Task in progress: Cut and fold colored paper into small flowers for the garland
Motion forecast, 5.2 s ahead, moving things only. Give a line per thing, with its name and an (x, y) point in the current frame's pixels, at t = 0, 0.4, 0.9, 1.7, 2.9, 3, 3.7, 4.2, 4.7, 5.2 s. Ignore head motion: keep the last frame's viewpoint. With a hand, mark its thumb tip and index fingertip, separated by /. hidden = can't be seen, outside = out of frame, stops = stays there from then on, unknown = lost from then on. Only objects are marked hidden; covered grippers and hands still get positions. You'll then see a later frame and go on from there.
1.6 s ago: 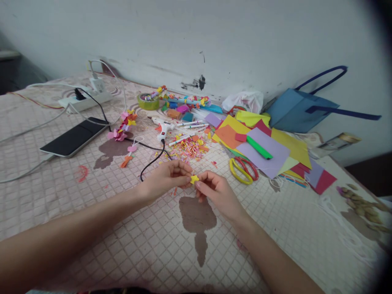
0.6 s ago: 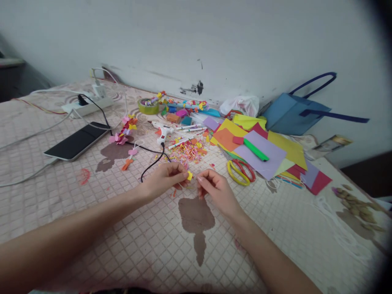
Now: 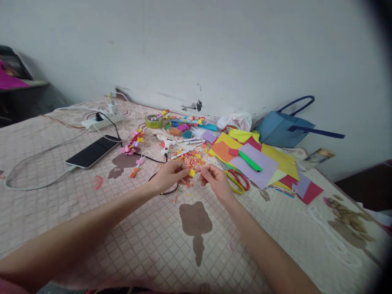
small yellow paper flower: (192, 172) (194, 182) stops
left hand: (193, 171)/(190, 176) (197, 180)/(194, 185) (196, 182)/(194, 188) (194, 185)/(193, 187) (194, 187)/(193, 188) (193, 187)/(192, 188) (192, 183)/(192, 186) (193, 183)/(193, 186) (192, 183)/(193, 186) (194, 186)/(195, 187)
right hand: (202, 171)/(200, 174) (196, 182)/(195, 178) (195, 183)/(194, 180) (195, 186)/(194, 185) (195, 184)/(196, 185) (195, 184)/(195, 185) (197, 186)/(193, 185) (198, 185)/(194, 184) stops

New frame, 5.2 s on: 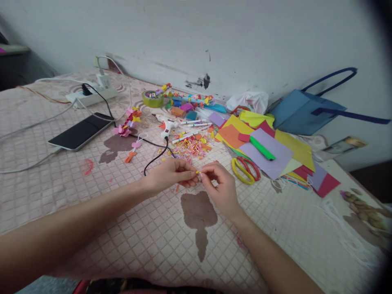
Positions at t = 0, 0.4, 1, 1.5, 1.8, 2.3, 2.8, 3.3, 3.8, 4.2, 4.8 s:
left hand: (199, 175)/(199, 176) (198, 175)/(197, 177) (197, 176)/(195, 178) (195, 175)/(196, 177) (194, 174)/(195, 175) (196, 174)/(196, 177) (195, 174)/(196, 176) (195, 174)/(194, 176) (190, 167)/(189, 170) (187, 161)/(186, 162) (202, 176)/(202, 184)
right hand: (204, 174)/(200, 176) (201, 173)/(200, 176) (200, 174)/(199, 177) (201, 174)/(201, 177) (200, 174)/(200, 176) (200, 174)/(201, 178) (201, 173)/(201, 176) (202, 174)/(200, 177) (213, 168)/(212, 172) (205, 183)/(200, 183) (202, 178)/(204, 179)

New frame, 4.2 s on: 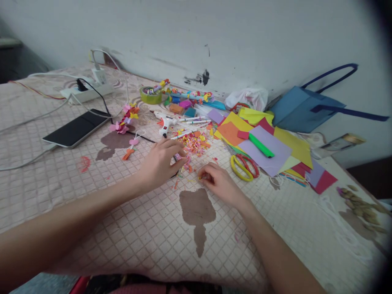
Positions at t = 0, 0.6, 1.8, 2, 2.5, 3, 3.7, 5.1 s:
left hand: (185, 158)/(185, 159) (200, 173)/(200, 181) (198, 170)/(197, 173) (199, 172)/(197, 174) (199, 173)/(196, 170) (199, 175)/(197, 176) stops

